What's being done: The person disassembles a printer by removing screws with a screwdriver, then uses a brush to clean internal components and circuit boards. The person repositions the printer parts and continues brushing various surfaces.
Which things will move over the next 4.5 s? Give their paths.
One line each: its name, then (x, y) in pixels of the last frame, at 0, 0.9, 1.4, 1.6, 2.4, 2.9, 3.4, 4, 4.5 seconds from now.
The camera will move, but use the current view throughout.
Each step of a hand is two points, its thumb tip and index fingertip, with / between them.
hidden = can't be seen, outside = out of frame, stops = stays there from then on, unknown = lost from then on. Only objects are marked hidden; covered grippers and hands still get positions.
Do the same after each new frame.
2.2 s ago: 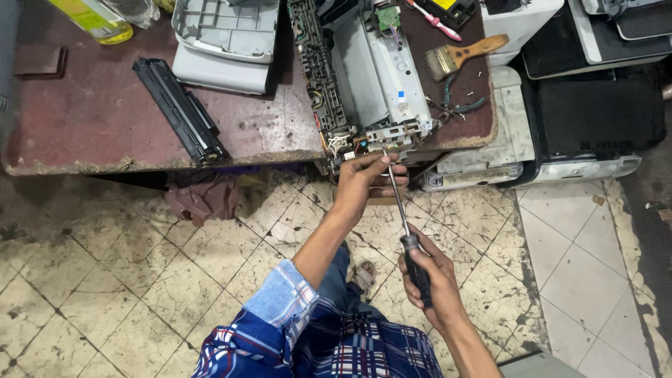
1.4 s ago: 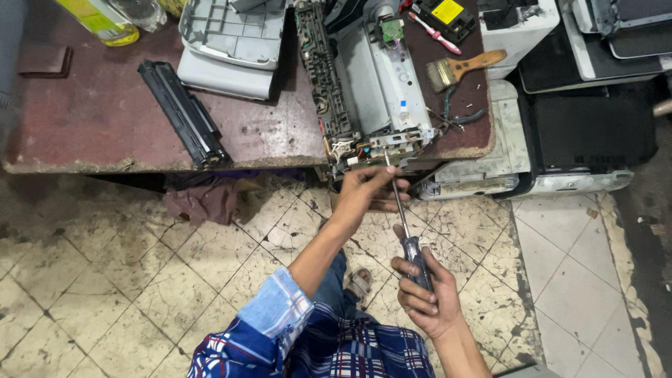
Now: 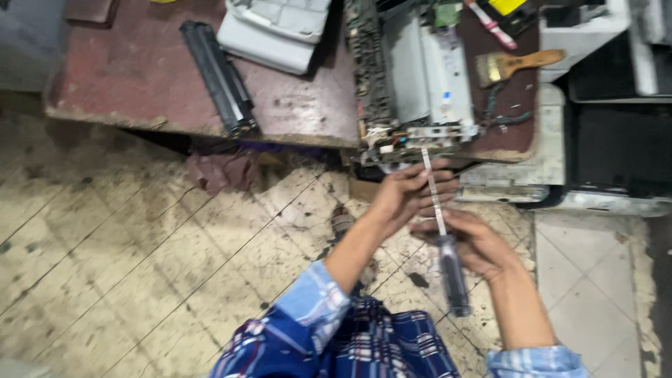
long screwdriver with dark translucent handle: (443, 235) (442, 240) (436, 247) (437, 248) (436, 238) (450, 239) (471, 281) (537, 307) (465, 251)
left hand: (426, 173)/(445, 166) (435, 167)/(438, 169) (423, 160)/(445, 155) (423, 157)/(437, 155) (416, 138)/(412, 134) (425, 137)/(429, 138) (465, 168)/(465, 159) (480, 150)/(491, 162) (459, 182)/(470, 182)
right hand: (446, 214)/(428, 215) (436, 219)/(429, 210) (440, 221)/(430, 211) (437, 218)/(430, 214) (434, 208)/(430, 205) (434, 206)/(427, 208) (464, 243)/(450, 243) (548, 273)/(522, 266) (465, 220)/(451, 226)

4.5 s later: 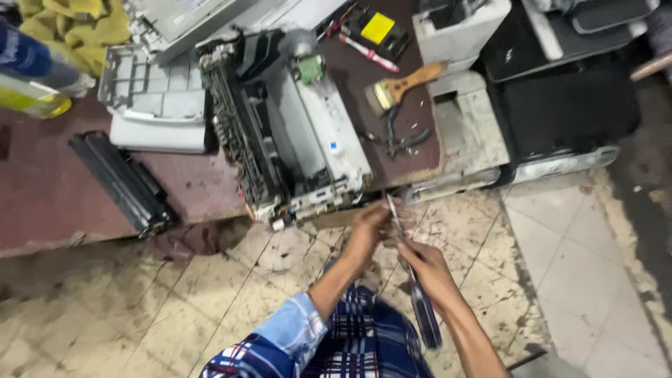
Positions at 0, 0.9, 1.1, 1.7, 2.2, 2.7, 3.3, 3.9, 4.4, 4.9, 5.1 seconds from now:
long screwdriver with dark translucent handle: (413, 275) (384, 243) (382, 245) (380, 243) (383, 239) (385, 254) (388, 246) (391, 237) (388, 237) (402, 259) (403, 254)
left hand: (386, 206)/(401, 201) (355, 188)/(364, 187) (356, 187)/(364, 186) (360, 187)/(369, 183) (373, 188)/(375, 190) (365, 197)/(371, 196) (365, 178)/(358, 176) (370, 179)/(381, 181) (351, 183)/(373, 171) stops
right hand: (402, 244)/(395, 251) (370, 215)/(368, 233) (369, 216)/(358, 226) (396, 241)/(375, 243) (387, 238)/(375, 238) (386, 222)/(377, 226) (379, 213)/(379, 193) (388, 221)/(378, 218) (388, 221)/(381, 221) (393, 238)/(384, 243) (394, 233)/(382, 241)

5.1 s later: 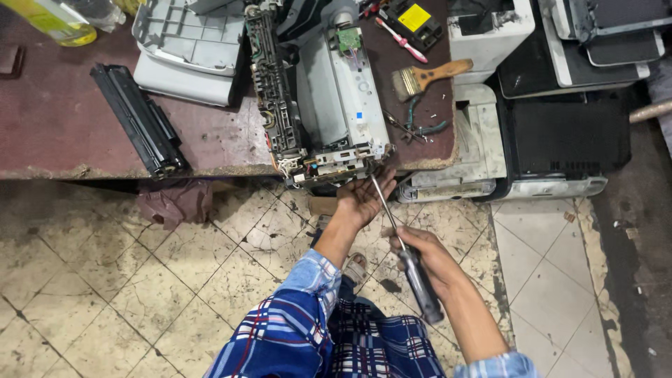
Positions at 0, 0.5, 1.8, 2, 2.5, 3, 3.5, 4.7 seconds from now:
long screwdriver with dark translucent handle: (404, 250) (391, 232) (392, 232) (392, 235) (390, 235) (392, 232) (381, 234) (410, 248)
left hand: (359, 181)/(382, 169) (361, 177)/(383, 166) (365, 178)/(381, 169) (364, 178)/(380, 169) (365, 181)/(382, 173) (375, 183)/(388, 178) (359, 183)/(380, 176) (367, 181)/(386, 167)
right hand: (399, 229)/(385, 235) (388, 217)/(375, 219) (388, 217)/(375, 218) (388, 219)/(375, 221) (385, 219)/(375, 220) (394, 215)/(383, 216) (375, 219)/(377, 221) (397, 219)/(400, 220)

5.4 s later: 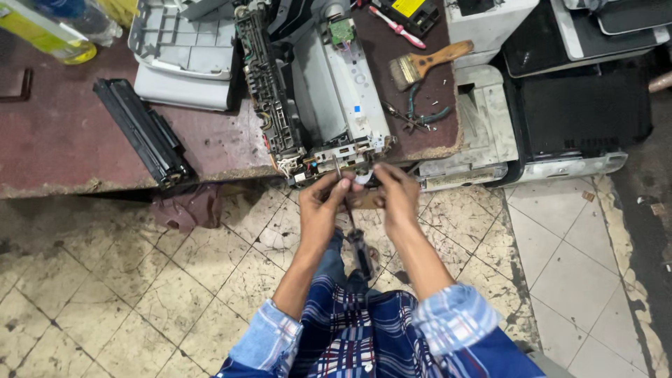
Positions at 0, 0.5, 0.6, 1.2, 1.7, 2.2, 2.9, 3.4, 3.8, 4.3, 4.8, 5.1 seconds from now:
long screwdriver with dark translucent handle: (354, 227) (352, 223) (351, 227) (348, 221) (347, 220) (327, 236) (347, 264) (403, 282) (406, 251) (436, 242) (404, 267) (357, 295)
left hand: (345, 180)/(353, 174) (345, 179)/(350, 173) (345, 179)/(350, 173) (346, 177)/(350, 171) (345, 176)/(351, 169) (315, 195)/(321, 189) (334, 220)/(341, 216) (412, 236)/(417, 234) (420, 206)/(425, 201) (453, 198)/(459, 198) (400, 256)/(405, 254) (349, 265)/(353, 264)
right hand: (379, 170)/(380, 167) (377, 157)/(380, 155) (384, 160)/(382, 163) (385, 157)/(378, 163) (387, 161)/(369, 157) (412, 184)/(409, 180) (408, 222)/(403, 217) (428, 243)/(425, 239) (428, 183)/(431, 181) (452, 149)/(457, 148) (417, 173)/(430, 150) (375, 150)/(370, 138)

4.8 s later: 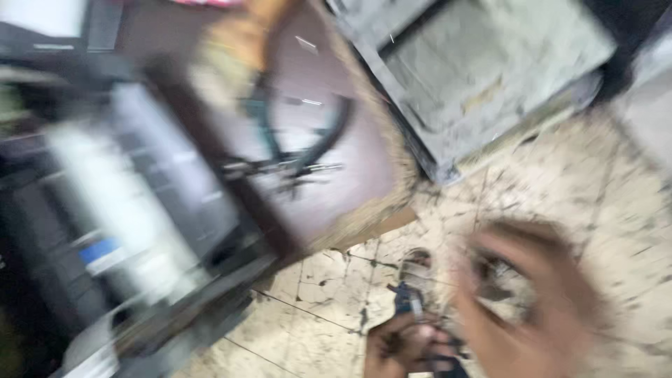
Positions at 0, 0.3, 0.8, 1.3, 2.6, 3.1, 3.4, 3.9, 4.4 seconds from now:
long screwdriver with dark translucent handle: (430, 341) (368, 359) (391, 338) (364, 325) (370, 320) (360, 310) (358, 317) (368, 315) (376, 320)
left hand: (427, 327)/(434, 319) (362, 319)/(368, 314) (379, 268)/(389, 256) (336, 251)/(347, 241) (349, 245)/(363, 246) (362, 266)/(364, 259) (352, 253)/(365, 253) (354, 255)/(364, 245) (347, 246)/(354, 237)
right hand: (457, 256)/(482, 229) (405, 180)/(400, 162) (398, 338)/(395, 304) (352, 344)/(365, 307) (363, 357)/(377, 319) (343, 332)/(357, 313) (357, 312)/(350, 299) (359, 304)/(352, 300) (357, 307)/(352, 294)

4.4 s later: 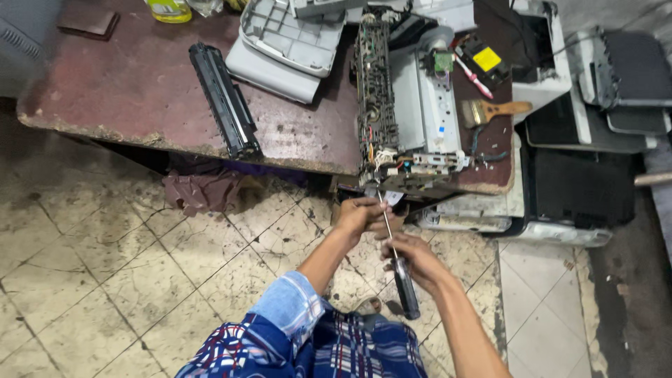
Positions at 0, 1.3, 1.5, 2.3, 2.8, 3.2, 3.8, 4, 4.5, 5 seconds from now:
long screwdriver with dark translucent handle: (397, 259) (469, 272) (533, 273) (549, 190) (487, 146) stops
green printer circuit board: (420, 178) (420, 178) (420, 178) (420, 178) (420, 178) (401, 193) (408, 214) (409, 220) (504, 118) (484, 97)
left hand: (381, 204)/(384, 201) (415, 210)/(425, 223) (470, 199)/(479, 209) (458, 183)/(470, 183) (434, 224)/(404, 216) (411, 201)/(366, 202) (407, 203)/(385, 205) (411, 212)/(377, 206) (426, 160)/(368, 117) (391, 147)/(356, 111)
right hand: (391, 242)/(382, 238) (454, 262)/(455, 257) (515, 262)/(516, 260) (514, 189)/(514, 190) (462, 153)/(470, 135) (488, 146)/(494, 135) (448, 205)/(447, 197) (450, 228)/(442, 209) (537, 145)/(543, 133) (507, 98)/(504, 96)

